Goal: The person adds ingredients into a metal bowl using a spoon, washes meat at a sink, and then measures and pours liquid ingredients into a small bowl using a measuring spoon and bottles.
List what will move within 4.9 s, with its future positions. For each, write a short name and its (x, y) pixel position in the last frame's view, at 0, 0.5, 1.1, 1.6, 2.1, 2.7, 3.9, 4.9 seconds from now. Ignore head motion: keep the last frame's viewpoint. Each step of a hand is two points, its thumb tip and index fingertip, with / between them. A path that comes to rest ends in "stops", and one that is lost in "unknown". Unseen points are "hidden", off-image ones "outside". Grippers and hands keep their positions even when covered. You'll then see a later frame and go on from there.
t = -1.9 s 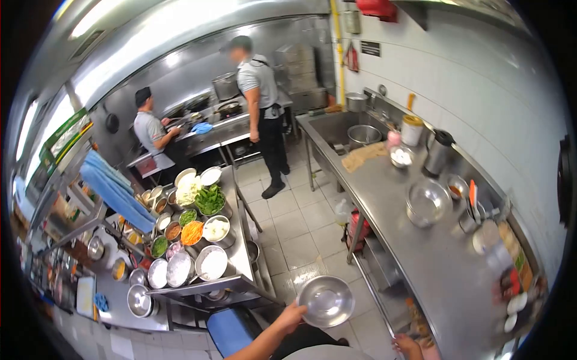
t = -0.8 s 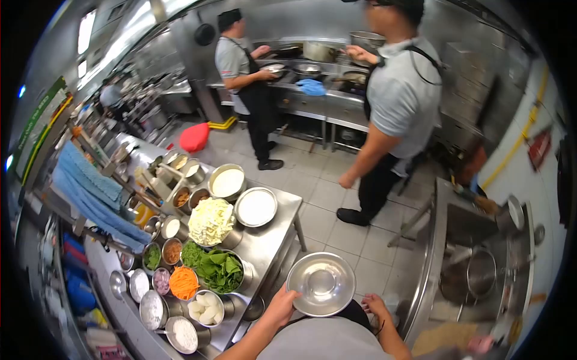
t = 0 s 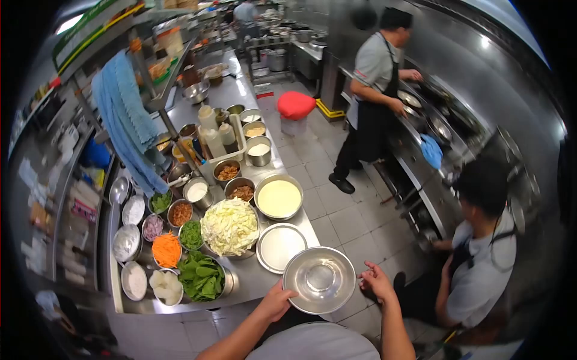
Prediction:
shallow steel mixing bowl: (319, 280) (315, 219) (307, 188) (283, 167) (249, 150) (261, 132) (254, 128) (255, 131)
left hand: (296, 292)/(298, 273) (295, 227)/(290, 218) (299, 198)/(296, 199) (279, 175)/(275, 177) (247, 157)/(245, 160) (267, 131)/(263, 140) (258, 129)/(253, 137) (259, 132)/(255, 141)
right hand: (363, 272)/(366, 261) (348, 187)/(346, 182) (289, 110)/(285, 105) (252, 119)/(249, 118) (252, 97)/(253, 100) (246, 92)/(247, 95) (245, 85)/(246, 90) (244, 90)/(246, 94)

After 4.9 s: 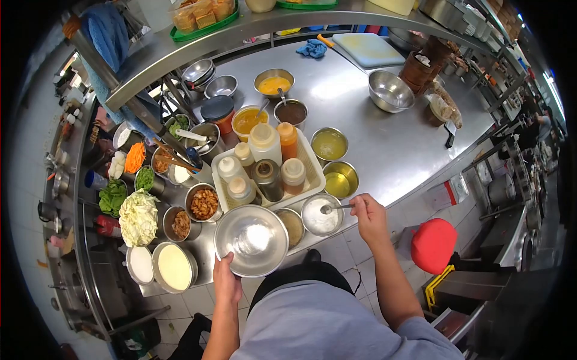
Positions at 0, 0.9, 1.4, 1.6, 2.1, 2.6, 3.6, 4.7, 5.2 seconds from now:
shallow steel mixing bowl: (252, 240) (256, 240) (250, 244) (254, 243) (253, 244) (256, 242) (216, 254) stops
small metal spoon: (339, 207) (336, 204) (341, 209) (331, 211) (333, 209) (334, 210) (296, 225) (298, 224) (302, 224)
left hand: (229, 252)/(229, 243) (235, 252)/(233, 241) (228, 256)/(227, 245) (232, 255)/(231, 243) (232, 256)/(231, 245) (235, 255)/(233, 243) (198, 268)/(196, 257) stops
right hand: (358, 196)/(353, 201) (361, 195)/(353, 199) (365, 193)/(357, 200) (366, 194)/(356, 201) (348, 200)/(344, 204) (371, 195)/(358, 202) (312, 209)/(307, 217) (318, 206)/(312, 215) (326, 204)/(318, 212)

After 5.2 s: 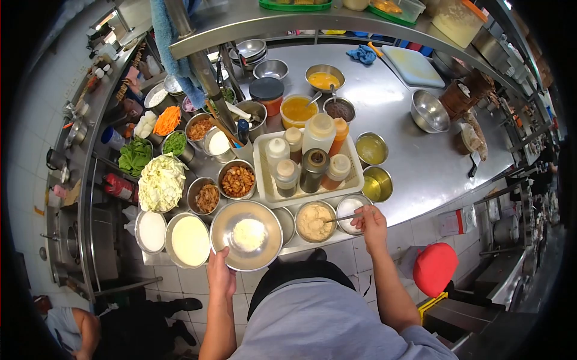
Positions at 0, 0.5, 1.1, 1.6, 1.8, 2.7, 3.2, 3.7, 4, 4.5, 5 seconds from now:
shallow steel mixing bowl: (246, 236) (243, 240) (221, 262) (220, 257) (227, 256) (233, 262) (232, 266) (233, 267) (237, 268) (235, 269) (245, 269)
small metal spoon: (339, 219) (311, 208) (280, 221) (277, 225) (267, 222) (271, 225) (288, 223) (283, 226) (284, 227) (263, 224) (284, 224)
left hand: (225, 248)/(222, 234) (223, 253)/(220, 239) (202, 276)/(201, 264) (203, 273)/(201, 259) (209, 270)/(203, 254) (219, 278)/(212, 265) (218, 282)/(213, 270) (219, 282)/(212, 269) (222, 283)/(216, 271) (221, 284)/(215, 272) (230, 285)/(224, 273)
right hand: (366, 204)/(356, 211) (345, 210)/(336, 212) (292, 213)/(291, 215) (310, 204)/(302, 211) (298, 214)/(292, 217) (296, 215)/(291, 220) (310, 200)/(304, 209) (296, 211)/(297, 215) (301, 205)/(298, 214) (284, 217)/(281, 218) (302, 202)/(297, 210)

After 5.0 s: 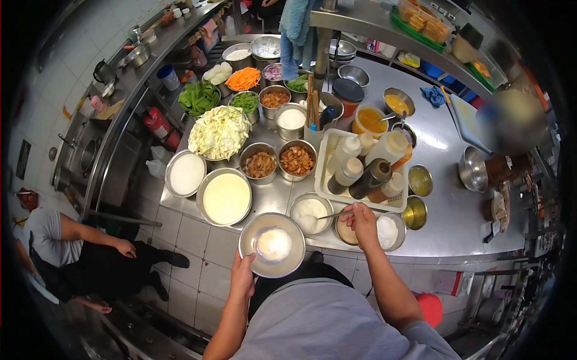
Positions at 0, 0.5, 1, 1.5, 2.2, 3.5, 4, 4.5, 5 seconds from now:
shallow steel mixing bowl: (272, 245) (269, 245) (269, 247) (271, 246) (270, 246) (268, 245) (268, 246) (259, 251) (341, 247)
small metal spoon: (329, 216) (323, 208) (333, 216) (319, 215) (322, 216) (321, 220) (314, 219) (328, 220) hidden
left hand: (252, 254)/(249, 241) (249, 254)/(245, 240) (251, 257)/(248, 243) (252, 256)/(248, 242) (252, 255)/(249, 242) (250, 256)/(247, 242) (251, 257)/(246, 243) (239, 263)/(237, 250) (313, 245)/(318, 226)
right hand: (355, 201)/(346, 208) (345, 206)/(340, 208) (361, 202)/(351, 207) (339, 211)/(333, 213) (349, 211)/(343, 214) (341, 209)/(335, 213) (351, 215)/(341, 218) (344, 217)/(342, 211) (404, 251)/(404, 242)

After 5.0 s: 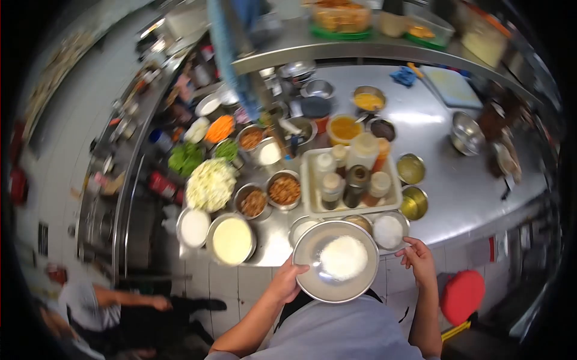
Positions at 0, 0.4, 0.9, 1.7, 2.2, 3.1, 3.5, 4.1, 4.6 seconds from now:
shallow steel mixing bowl: (335, 261) (389, 273) (419, 283) (473, 269) (487, 212) (501, 193) (507, 194) (501, 201) (497, 208)
left hand: (307, 265)/(310, 247) (370, 263)/(377, 255) (406, 273)/(411, 264) (467, 269)/(465, 257) (479, 209)/(471, 202) (500, 193)/(491, 188) (501, 202)/(493, 195) (497, 209)/(489, 202) (496, 213)/(488, 205)
right hand: (406, 246)/(405, 237) (428, 292)/(425, 288) (388, 336)/(386, 337) (468, 290)/(461, 297) (497, 263)/(491, 271) (521, 299)/(513, 301) (521, 298)/(513, 296) (512, 314)/(502, 316) (510, 323)/(500, 325)

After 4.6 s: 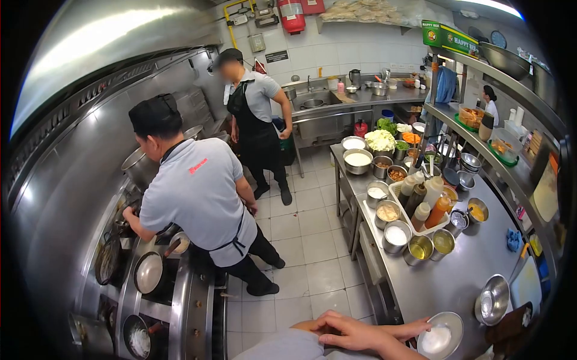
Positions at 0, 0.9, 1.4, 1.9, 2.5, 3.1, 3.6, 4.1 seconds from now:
shallow steel mixing bowl: (440, 336) outside hidden hidden hidden hidden hidden hidden
left hand: (436, 328)/(439, 327) outside unknown
right hand: (320, 336)/(318, 330) (410, 353)/(404, 348) unknown

